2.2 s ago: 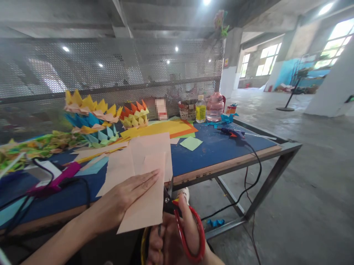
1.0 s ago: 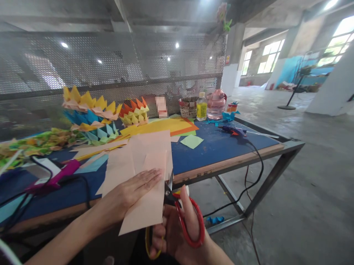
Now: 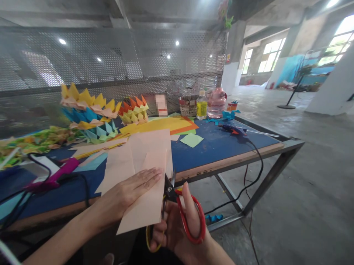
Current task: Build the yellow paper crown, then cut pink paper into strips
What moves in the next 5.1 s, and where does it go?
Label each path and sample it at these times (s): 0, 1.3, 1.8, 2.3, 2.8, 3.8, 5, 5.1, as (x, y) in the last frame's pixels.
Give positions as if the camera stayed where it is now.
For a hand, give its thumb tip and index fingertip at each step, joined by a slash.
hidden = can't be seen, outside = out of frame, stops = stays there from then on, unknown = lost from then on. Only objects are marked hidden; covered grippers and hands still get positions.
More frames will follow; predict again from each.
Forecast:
red and yellow scissors: (175, 201) (175, 197) (175, 194) (175, 191) (177, 200) (176, 200) stops
pink paper strip: (146, 199) (145, 208) (144, 208) (143, 209) (140, 217) (145, 221) stops
right hand: (185, 180)/(157, 213) (182, 181)/(156, 214) (177, 177)/(157, 205) (179, 174)/(160, 201) (183, 182)/(156, 210) (184, 182)/(155, 210) unknown

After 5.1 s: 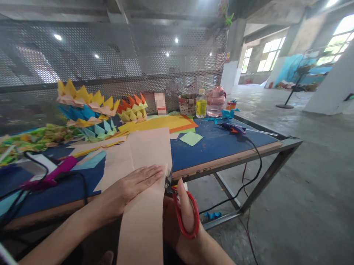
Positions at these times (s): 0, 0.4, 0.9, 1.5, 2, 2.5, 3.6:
red and yellow scissors: (175, 196) (175, 193) (175, 189) (188, 197) (197, 201) (190, 224) (184, 233)
pink paper strip: (143, 219) (144, 219) (144, 219) (145, 219) (162, 232) (158, 257) (163, 254)
left hand: (148, 194)/(164, 174) (149, 194)/(164, 174) (148, 195)/(164, 174) (147, 193)/(163, 173) (128, 225)/(159, 205) (159, 217)/(159, 225) (164, 223)/(164, 224)
right hand: (183, 178)/(157, 207) (180, 175)/(163, 206) (181, 172)/(164, 202) (174, 194)/(169, 205) (169, 213)/(180, 206) (175, 212)/(175, 231) outside/(191, 241)

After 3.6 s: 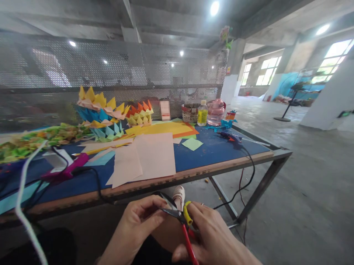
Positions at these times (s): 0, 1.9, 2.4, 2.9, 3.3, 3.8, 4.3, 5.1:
red and yellow scissors: (185, 221) (198, 136) (191, 135) stops
pink paper strip: (168, 236) (128, 167) (133, 173) (140, 143) (138, 132) (148, 131) (157, 130) (156, 142)
pink paper strip: (127, 164) (127, 164) (127, 164) (135, 150) (140, 140) hidden hidden hidden
large pink paper sheet: (155, 155) (155, 155) (155, 155) (152, 168) (164, 138) (175, 124) (161, 161) (159, 163)
left hand: (169, 211)/(169, 212) (133, 135)/(131, 139) (133, 146)/(133, 143) (130, 126)/(126, 128) (133, 123)/(134, 125) unknown
right hand: (169, 258)/(190, 231) (199, 142)/(201, 140) (168, 144)/(170, 142) (165, 133)/(167, 131) (179, 113)/(181, 113) (190, 100)/(190, 103) (171, 124)/(172, 122) (168, 145)/(169, 137)

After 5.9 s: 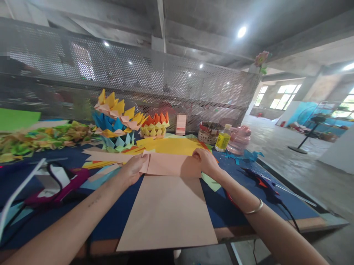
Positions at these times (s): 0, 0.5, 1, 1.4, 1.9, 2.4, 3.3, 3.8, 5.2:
pink paper strip: (174, 165) (177, 164) (182, 135) (181, 137) (192, 154) stops
pink paper strip: (146, 165) (157, 170) (171, 165) (171, 162) (171, 168) (163, 199) (165, 229) (160, 218) (186, 133)
left hand: (154, 151)/(154, 152) (155, 151)/(153, 147) (156, 164)/(155, 159) (158, 168)/(156, 166) (160, 177)/(162, 170) unknown
right hand: (191, 155)/(193, 156) (191, 151)/(192, 154) (181, 124)/(182, 128) (194, 134)/(196, 133) (192, 156)/(191, 149) (191, 216)/(178, 208) (202, 240)/(198, 222) (211, 241)/(204, 235) (198, 125)/(191, 118)

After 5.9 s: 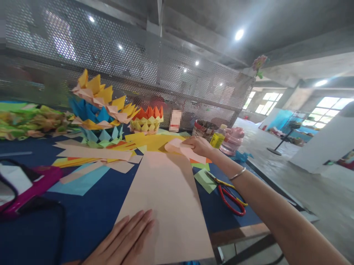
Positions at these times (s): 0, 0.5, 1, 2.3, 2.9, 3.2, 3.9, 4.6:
pink paper strip: (177, 145) (172, 132) (186, 152) stops
large pink paper sheet: (163, 201) (163, 201) (163, 201) (165, 197) (164, 193) stops
right hand: (187, 145)/(181, 142) (190, 131)/(182, 125) (200, 160)/(194, 152) (198, 209)/(196, 214) (191, 199)/(207, 213) (192, 200)/(207, 213) (189, 201)/(202, 214) (197, 203)/(198, 202)

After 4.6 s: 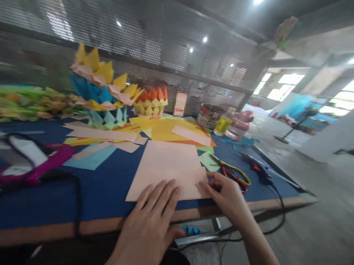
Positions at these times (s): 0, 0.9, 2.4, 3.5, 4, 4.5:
left hand: (184, 227)/(182, 190) (182, 230)/(182, 193) (172, 227)/(178, 197) (175, 232)/(180, 196) (176, 217)/(180, 191) (154, 229)/(154, 191)
right hand: (202, 182)/(204, 182) (206, 190)/(205, 175) (180, 236)/(181, 199) (205, 210)/(203, 186) (183, 218)/(179, 188) (177, 231)/(183, 191)

